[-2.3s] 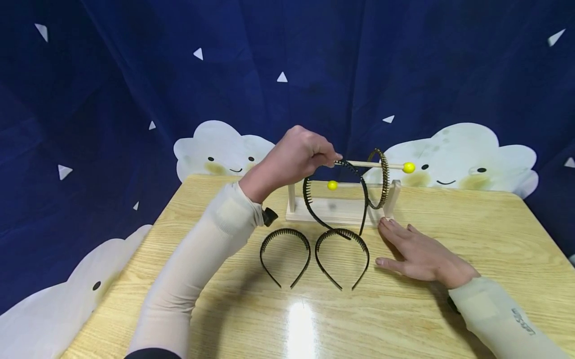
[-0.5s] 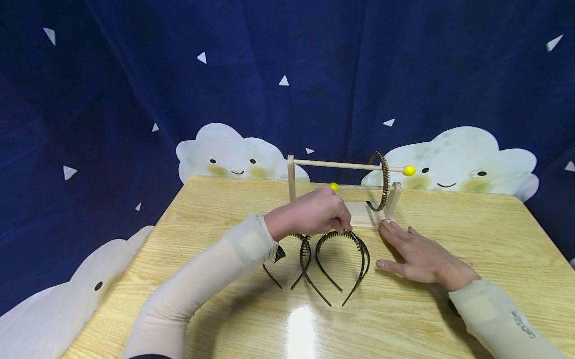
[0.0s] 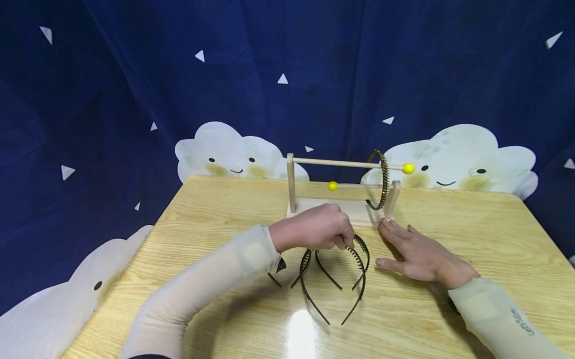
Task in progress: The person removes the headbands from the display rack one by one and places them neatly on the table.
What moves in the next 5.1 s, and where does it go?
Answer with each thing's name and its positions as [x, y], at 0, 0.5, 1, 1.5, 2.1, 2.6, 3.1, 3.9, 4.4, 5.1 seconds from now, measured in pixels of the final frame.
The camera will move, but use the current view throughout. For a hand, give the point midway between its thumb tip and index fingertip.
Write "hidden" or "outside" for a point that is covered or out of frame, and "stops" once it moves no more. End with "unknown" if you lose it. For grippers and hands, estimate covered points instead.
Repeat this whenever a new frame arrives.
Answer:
black toothed headband: [352, 251] [353, 270] [353, 287] [353, 298] [352, 307] [351, 310] [349, 310] [348, 309] [349, 306] [333, 299]
left hand: [348, 244] [349, 263] [347, 280] [347, 293] [348, 302] [343, 304] [337, 300] [336, 300] [345, 304] [355, 289]

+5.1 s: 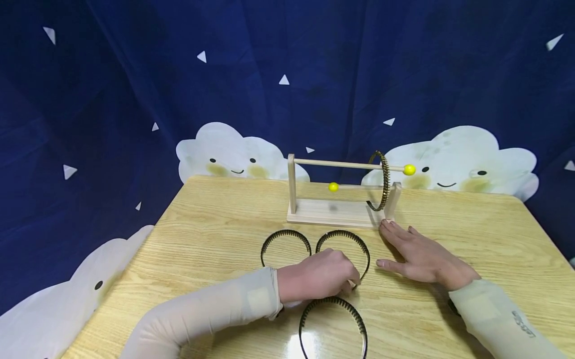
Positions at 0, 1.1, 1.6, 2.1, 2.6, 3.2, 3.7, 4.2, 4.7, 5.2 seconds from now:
gold and black toothed headband: [385, 178] [385, 178] [385, 178] [385, 178] [385, 178] [384, 180] [391, 179] [395, 175] [395, 169] hidden
left hand: [355, 290] [364, 209] [368, 188] [376, 169] [382, 161] [387, 168] [387, 171] [387, 167] [386, 158] unknown

